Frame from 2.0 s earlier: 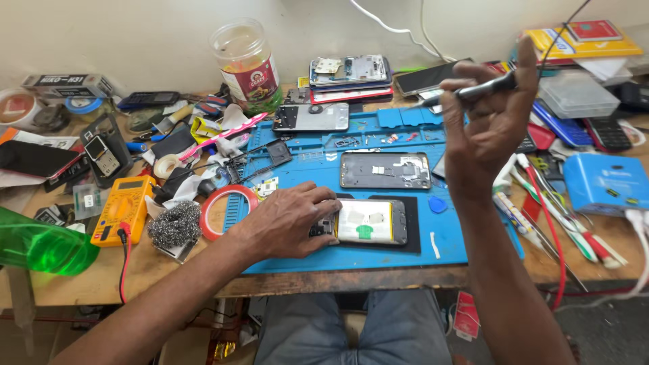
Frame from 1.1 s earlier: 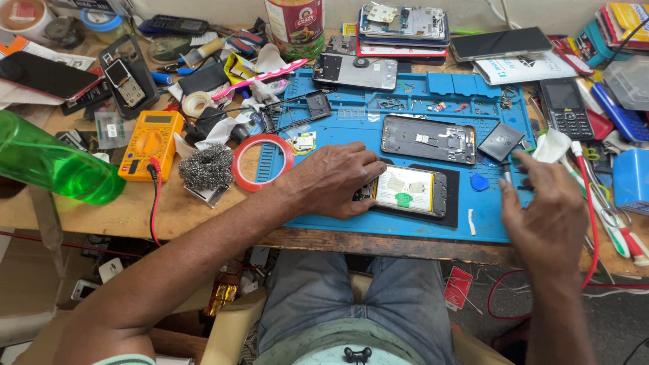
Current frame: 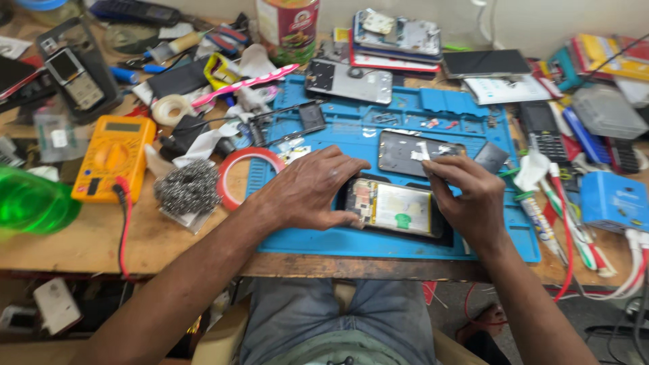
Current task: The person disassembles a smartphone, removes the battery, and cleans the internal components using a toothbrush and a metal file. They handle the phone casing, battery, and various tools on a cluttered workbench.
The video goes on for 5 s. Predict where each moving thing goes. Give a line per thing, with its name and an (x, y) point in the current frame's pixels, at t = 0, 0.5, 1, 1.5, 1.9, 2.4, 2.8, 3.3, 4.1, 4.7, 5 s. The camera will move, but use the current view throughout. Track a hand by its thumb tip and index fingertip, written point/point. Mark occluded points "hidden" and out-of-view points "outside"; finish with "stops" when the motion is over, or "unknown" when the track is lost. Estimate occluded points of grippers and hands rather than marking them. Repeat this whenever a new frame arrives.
opened smartphone chassis: (396, 207) (393, 207) (392, 153) (383, 146) (382, 151) (377, 147) (376, 146) (376, 144) (381, 141) (393, 148) (392, 147)
white phone battery with yellow edges: (402, 208) (401, 208) (396, 160) (381, 156) (381, 161) (375, 156) (375, 154) (375, 154) (379, 151) (389, 157) (388, 156)
left hand: (351, 224)/(365, 164) (349, 225)/(371, 167) (345, 130)/(388, 110) (346, 121)/(397, 125) (348, 121)/(403, 131) (341, 125)/(388, 122) (340, 124)/(400, 136) (340, 129)/(400, 135) (353, 127)/(402, 144) (365, 139)/(401, 152) (363, 138)/(400, 149)
right hand: (428, 174)/(425, 165) (409, 226)/(401, 179) (384, 193)/(415, 129) (407, 135)/(408, 96) (400, 134)/(401, 99) (383, 175)/(393, 139) (378, 177)/(392, 140) (375, 181)/(389, 143) (370, 179)/(382, 178) (373, 181)/(388, 190) (371, 180)/(386, 189)

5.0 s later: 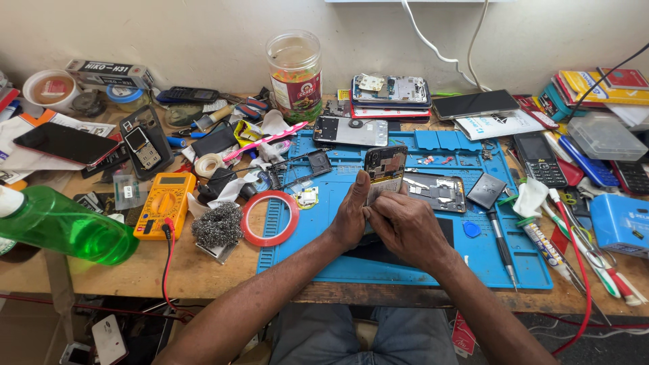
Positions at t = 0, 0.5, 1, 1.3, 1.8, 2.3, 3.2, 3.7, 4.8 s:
opened smartphone chassis: (385, 182) (385, 184) (353, 174) (368, 184) (374, 189) (358, 193) (365, 199) (368, 194) (334, 190)
white phone battery with yellow edges: (384, 191) (384, 194) (360, 241) (423, 252) hidden hidden hidden hidden outside
left hand: (357, 175)/(396, 184) (370, 186)/(382, 164) (345, 160)/(378, 160) (338, 154)/(392, 159) (345, 158)/(399, 164) (329, 174)/(369, 189) (336, 163)/(384, 174) (340, 160)/(387, 169) (327, 164)/(350, 164)
right hand: (368, 211)/(382, 220) (371, 213)/(385, 222) (388, 230)/(396, 229) (459, 197)/(445, 207) (471, 268)/(458, 268) outside outside outside outside

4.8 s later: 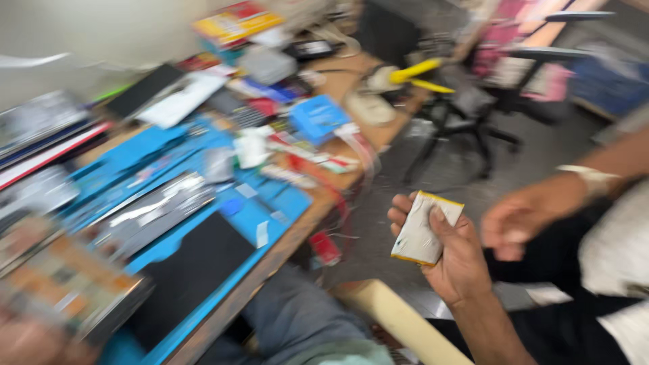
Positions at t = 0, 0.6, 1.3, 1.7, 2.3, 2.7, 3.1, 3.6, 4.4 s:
opened smartphone chassis: (66, 284) outside outside outside (20, 271) (45, 259) (65, 260) (73, 262) (64, 262)
white phone battery with yellow edges: (426, 229) (157, 284) (169, 276) (174, 276) (208, 134) (189, 145) (147, 160) stops
left hand: (10, 272)/(63, 238) outside outside outside outside/(10, 217) outside/(43, 212) outside/(53, 218) outside/(74, 218) outside/(69, 213)
right hand: (438, 211)/(418, 195) (199, 337)/(162, 258) (211, 331)/(184, 258) (216, 277)/(174, 247) (204, 117)/(198, 107) (188, 132)/(183, 121) (53, 243)/outside (23, 255)/outside (48, 251)/outside

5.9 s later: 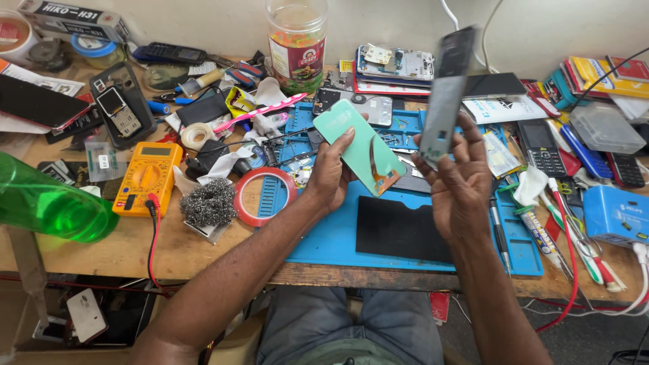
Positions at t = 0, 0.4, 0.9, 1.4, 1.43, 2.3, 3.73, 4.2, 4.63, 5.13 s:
opened smartphone chassis: (447, 96) (474, 119) (600, 126) (426, 222) (424, 226) (405, 237) (405, 237) (409, 235) stops
green-backed display panel with orange flex cable: (359, 147) (356, 143) (328, 120) (324, 120) (325, 120) (381, 164) hidden hidden hidden hidden
left hand: (351, 130)/(366, 116) (345, 123)/(363, 111) (307, 103)/(325, 84) (333, 122)/(320, 95) (333, 122)/(321, 95) (358, 133)/(395, 143) (380, 163)/(386, 134) (374, 250)/(396, 193) (367, 253)/(388, 193) (375, 246)/(387, 186)
right hand: (442, 160)/(459, 119) (451, 183)/(463, 130) (536, 191)/(554, 137) (483, 207)/(454, 221) (479, 207)/(452, 222) (398, 206)/(393, 193) (369, 326)/(358, 308) (456, 285)/(484, 243) (438, 279)/(479, 221) (442, 267)/(475, 219)

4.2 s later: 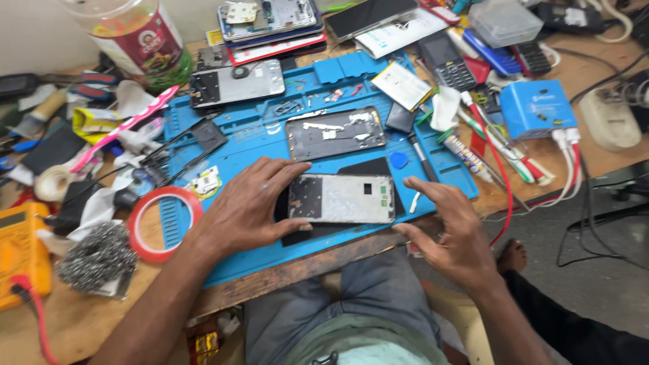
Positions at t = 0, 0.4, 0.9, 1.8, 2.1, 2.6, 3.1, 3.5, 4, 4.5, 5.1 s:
green and white toothbrush: (504, 148) (504, 148) (504, 148) (504, 148) (504, 148) (504, 148) (504, 148) (504, 148) (504, 148) (504, 148) (485, 124)
left hand: (307, 230)/(308, 162) (301, 236)/(301, 165) (303, 227)/(297, 159) (301, 242)/(301, 165) (303, 243)/(303, 164) (290, 235)/(305, 160) (286, 225)/(301, 153) (286, 229)/(297, 148) (292, 244)/(301, 157) (289, 212)/(286, 143) (288, 198)/(284, 142)
right hand: (400, 231)/(411, 181) (383, 231)/(402, 159) (383, 219)/(398, 159) (408, 218)/(397, 201) (413, 232)/(394, 212) (357, 251)/(336, 226) (311, 261)/(291, 226) (320, 245)/(305, 204) (492, 138)/(494, 123) (533, 132)/(532, 120) (480, 132)/(489, 124)

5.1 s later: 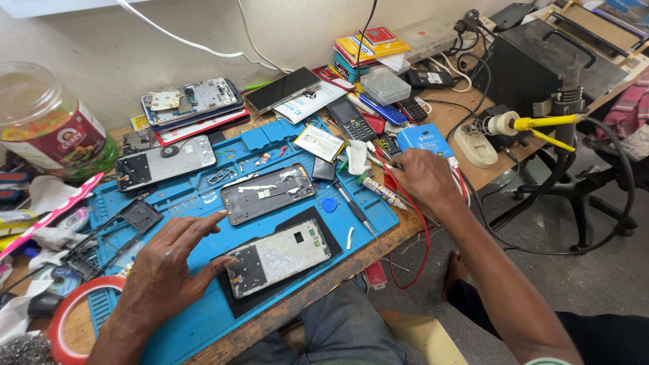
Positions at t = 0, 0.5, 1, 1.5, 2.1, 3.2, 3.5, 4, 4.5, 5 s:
green and white toothbrush: (388, 167) (434, 139) (135, 245) outside outside outside (337, 267) (324, 266) (306, 263) (289, 242)
left hand: (233, 263)/(222, 212) (227, 249)/(222, 207) unknown
right hand: (389, 172)/(394, 165) (440, 144)/(433, 145) (165, 209)/(148, 185) outside outside outside (357, 283)/(345, 249) (364, 284)/(338, 252) (346, 271)/(314, 238) (343, 261)/(315, 232)

